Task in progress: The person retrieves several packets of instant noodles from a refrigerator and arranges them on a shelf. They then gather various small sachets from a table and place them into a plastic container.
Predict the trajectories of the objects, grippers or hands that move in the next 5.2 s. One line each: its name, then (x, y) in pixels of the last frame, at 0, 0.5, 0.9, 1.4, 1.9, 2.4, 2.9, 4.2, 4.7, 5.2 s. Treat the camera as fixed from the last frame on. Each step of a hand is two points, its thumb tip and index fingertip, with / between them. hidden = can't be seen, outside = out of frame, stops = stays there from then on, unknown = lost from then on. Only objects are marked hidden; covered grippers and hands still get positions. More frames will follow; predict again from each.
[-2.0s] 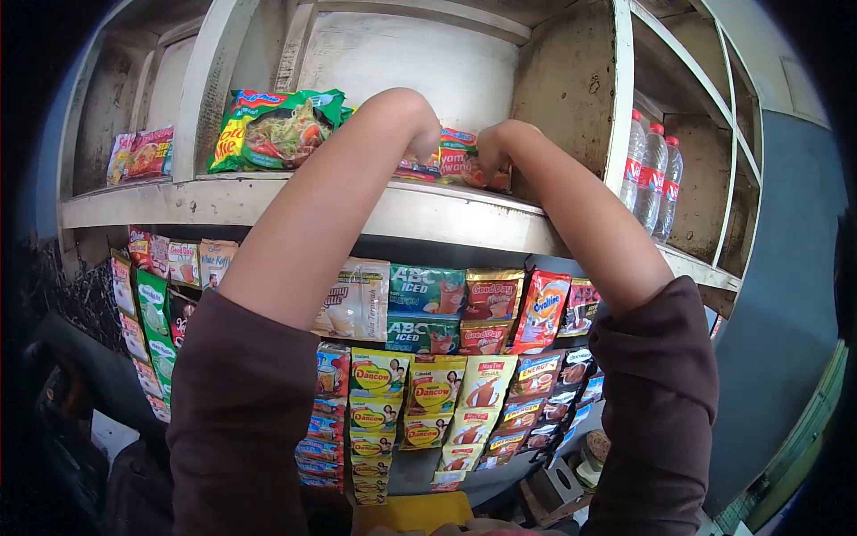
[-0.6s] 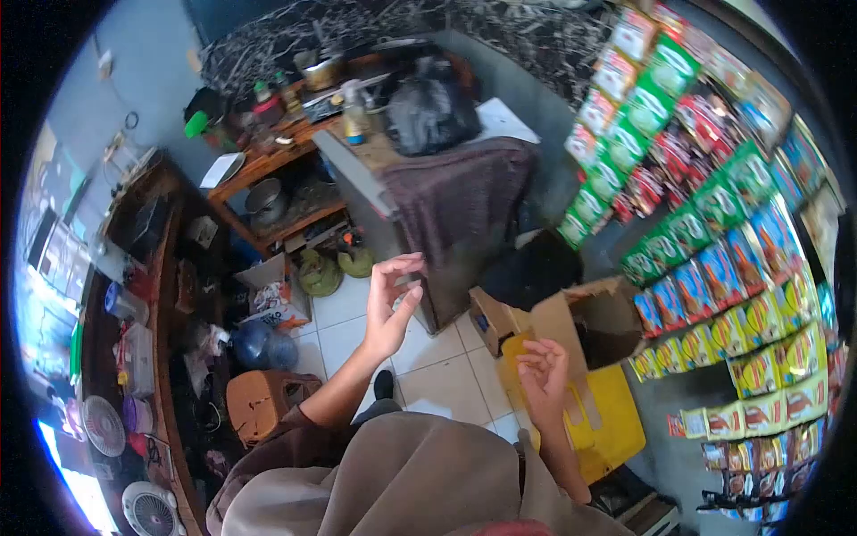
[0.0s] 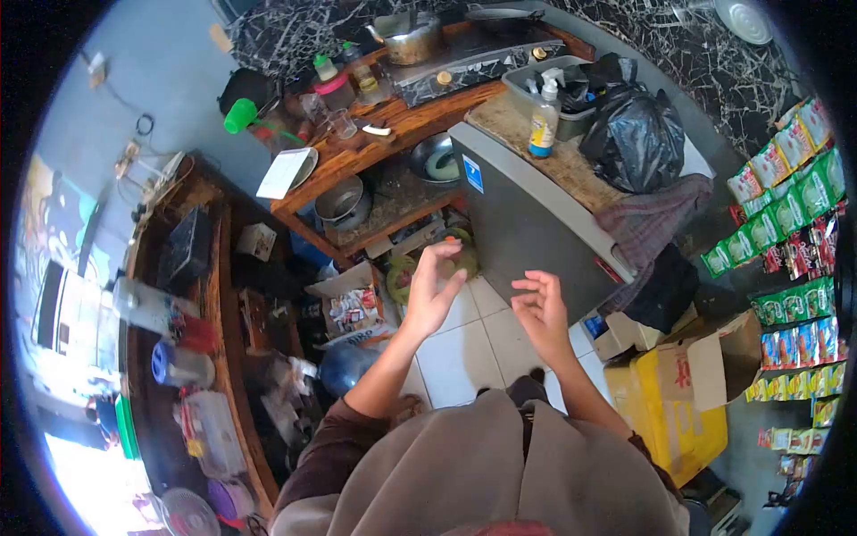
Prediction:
grey refrigerator door: (529, 228) (540, 242) (550, 246) (528, 312) (565, 402) (586, 397) (586, 397) (586, 397) (586, 397) (544, 374)
yellow Indomie noodle packet: hidden hidden hidden hidden hidden hidden hidden (504, 226) (484, 236) (444, 249)
yellow Indomie noodle packet: hidden hidden hidden hidden hidden hidden hidden (535, 259) (503, 474) (457, 458)
left hand: (465, 274)/(458, 250) (469, 140)/(471, 129) (464, 136)/(469, 125) (382, 260)/(402, 256) (423, 384)/(446, 395) (483, 264)/(488, 259) (553, 191)/(554, 187) (495, 214)/(497, 220) (456, 207)/(482, 216) (436, 223)/(451, 243)
right hand: (518, 304)/(530, 275) (474, 139)/(480, 128) (471, 140)/(482, 135) (414, 252)/(430, 233) (506, 458)/(530, 467) (564, 422)/(579, 437) (549, 253)/(553, 252) (541, 271)/(541, 266) (511, 512)/(533, 507) (490, 465)/(527, 454)

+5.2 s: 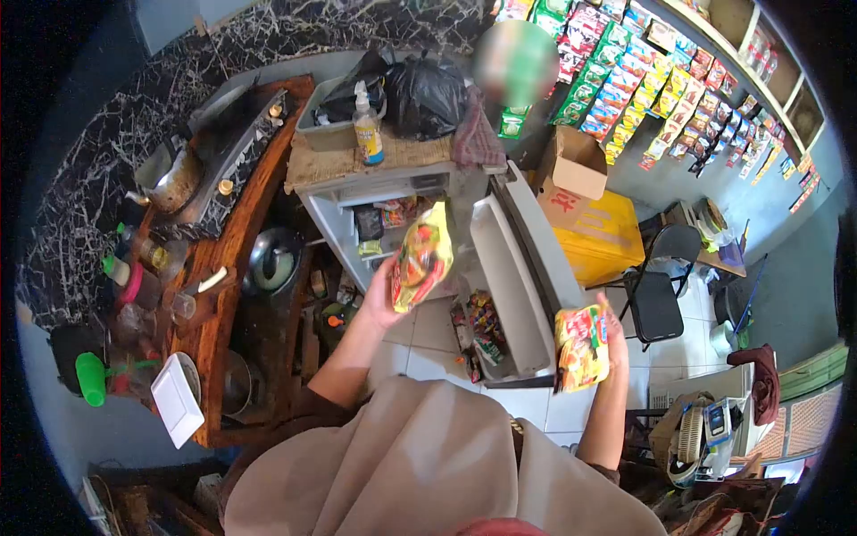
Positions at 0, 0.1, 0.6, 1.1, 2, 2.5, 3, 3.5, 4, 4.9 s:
grey refrigerator door: (516, 288) (508, 280) (455, 272) (401, 217) stops
yellow Indomie noodle packet: (420, 257) (412, 258) (379, 245) (431, 231) (657, 164) (705, 84) (724, 6) hidden hidden hidden
yellow Indomie noodle packet: (583, 347) (564, 355) (469, 299) (471, 228) (720, 218) (731, 118) (731, 3) (707, 4) (699, 13) (730, 43)
left hand: (391, 251)/(422, 247) (385, 243)/(418, 241) (354, 241)/(367, 230) (446, 239)/(444, 222) (651, 156)/(648, 149) (701, 77)/(697, 68) unknown
right hand: (603, 311)/(597, 292) (579, 316)/(574, 297) (494, 264)/(490, 253) (515, 231)/(517, 225) (730, 239)/(724, 232) (746, 129)/(739, 124) unknown

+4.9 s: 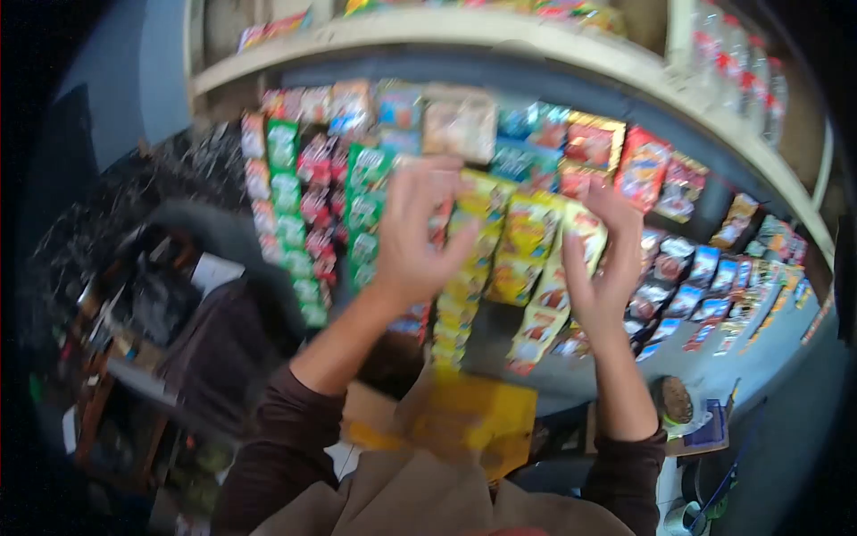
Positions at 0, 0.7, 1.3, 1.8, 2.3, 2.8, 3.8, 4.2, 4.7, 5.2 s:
grey refrigerator door: (161, 409) (161, 409) (161, 409) (173, 397) (168, 407) (182, 465) (260, 489) stops
white Indomie Mi Goreng packet: hidden hidden hidden hidden hidden hidden (209, 380) (209, 380) (213, 379) (190, 383)
white Indomie Mi Goreng packet: hidden hidden hidden hidden hidden hidden hidden hidden (238, 379) (213, 400)
left hand: (473, 217)/(467, 181) (192, 463)/(177, 452) (115, 422)/(107, 413) (115, 363)/(113, 356) (111, 376)/(111, 370) (123, 468)/(125, 462) (176, 419)/(181, 413) (215, 376)/(220, 373) (218, 365)/(221, 359) (190, 375)/(191, 373)
right hand: (569, 229)/(587, 199) (222, 455)/(211, 428) (126, 422)/(119, 405) (113, 364)/(111, 356) (113, 376)/(113, 371) (121, 464)/(120, 448) (178, 475)/(178, 475) (225, 397)/(227, 396) (232, 379)/(236, 380) (211, 405)/(213, 404)

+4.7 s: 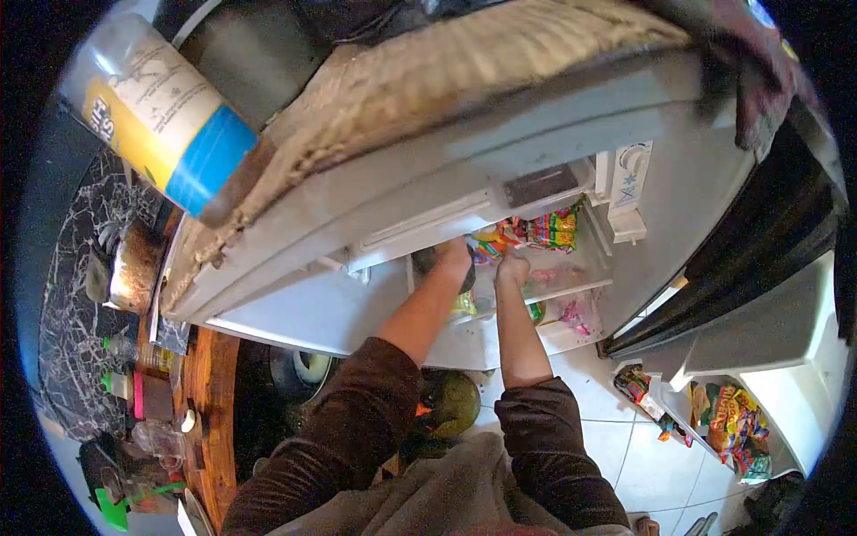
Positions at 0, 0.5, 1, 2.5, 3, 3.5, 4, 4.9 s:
grey refrigerator door: (763, 375) (763, 375) (763, 375) (544, 401) (511, 327) stops
white Indomie Mi Goreng packet: (482, 247) (448, 275) hidden hidden hidden hidden hidden hidden
white Indomie Mi Goreng packet: (509, 236) (527, 279) hidden hidden hidden hidden hidden hidden
left hand: (465, 224)/(459, 214) (419, 271)/(415, 266) (267, 535)/(271, 523) (105, 487)/(114, 485) unknown
right hand: (500, 239)/(500, 243) (529, 295)/(529, 291) unknown

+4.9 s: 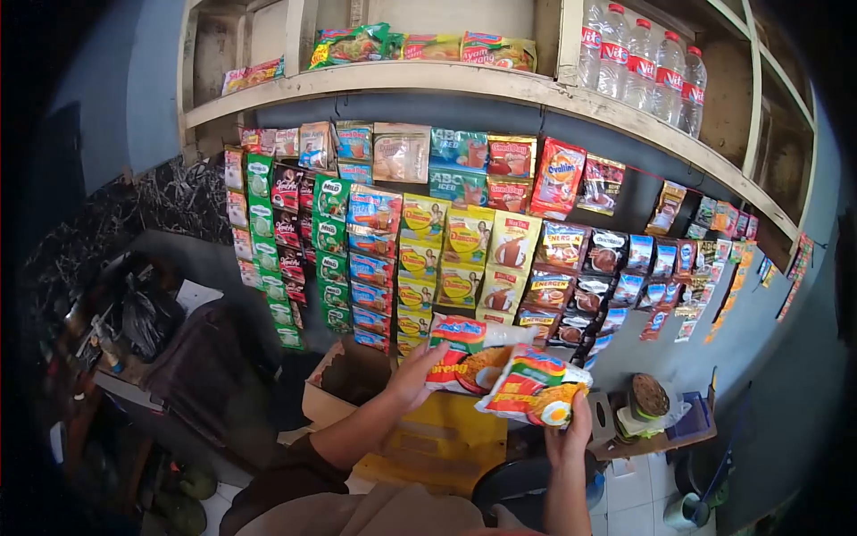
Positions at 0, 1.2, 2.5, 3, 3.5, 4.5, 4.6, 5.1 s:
white Indomie Mi Goreng packet: (471, 355) (667, 490) (801, 314) (781, 156) (724, 156) hidden hidden hidden
white Indomie Mi Goreng packet: (536, 387) (686, 518) (812, 323) (796, 167) (734, 144) (732, 154) stops
left hand: (442, 344)/(454, 338) (661, 476)/(669, 476) (809, 324)/(804, 286) (775, 160)/(770, 126) (724, 163)/(710, 132) (729, 142)/(728, 126) (755, 151)/(762, 143) (749, 380)/(758, 365)
right hand: (581, 393)/(566, 380) (719, 521)/(709, 508) (808, 341)/(812, 313) (789, 175)/(795, 158) (730, 147)/(721, 131) (747, 150)/(745, 137) (763, 166)/(759, 154) (760, 374)/(769, 352)

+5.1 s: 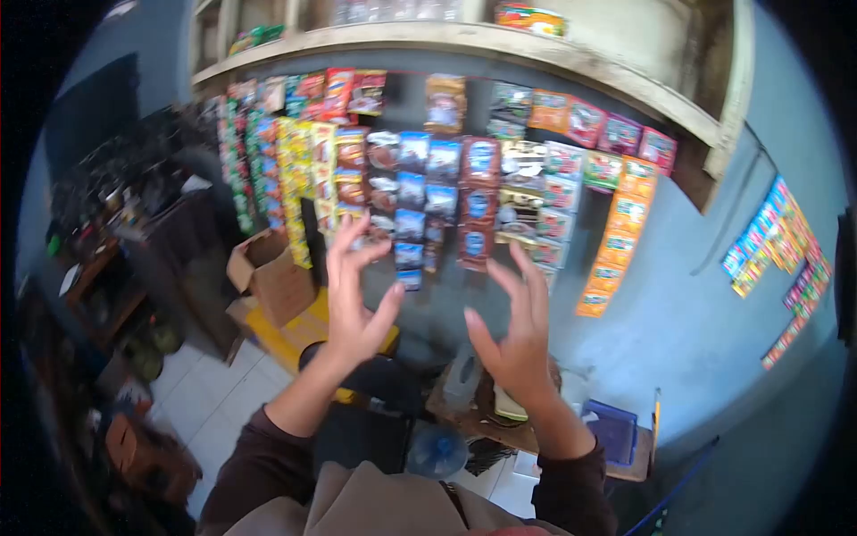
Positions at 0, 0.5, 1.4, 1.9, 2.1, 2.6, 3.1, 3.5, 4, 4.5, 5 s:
grey refrigerator door: (174, 288) (174, 288) (174, 288) (174, 288) (174, 288) (174, 288) (176, 278) (171, 277) (150, 299) (166, 332) (166, 318)
left hand: (397, 280)/(385, 244) (232, 354)/(216, 329) (105, 326)/(101, 314) (104, 275)/(101, 265) (102, 268)/(100, 260) (115, 231)/(115, 224) (122, 228)/(122, 227) (120, 234)/(122, 229) (99, 266)/(102, 256) (107, 298)/(112, 293) (131, 281)/(136, 281)
right hand: (475, 309)/(494, 265) (321, 370)/(329, 334) (134, 321)/(136, 300) (124, 264)/(126, 252) (117, 254)/(116, 243) (114, 230)/(114, 222) (121, 230)/(123, 229) (120, 233)/(123, 231) (97, 273)/(101, 259) (107, 305)/(107, 298) (124, 296)/(121, 288)

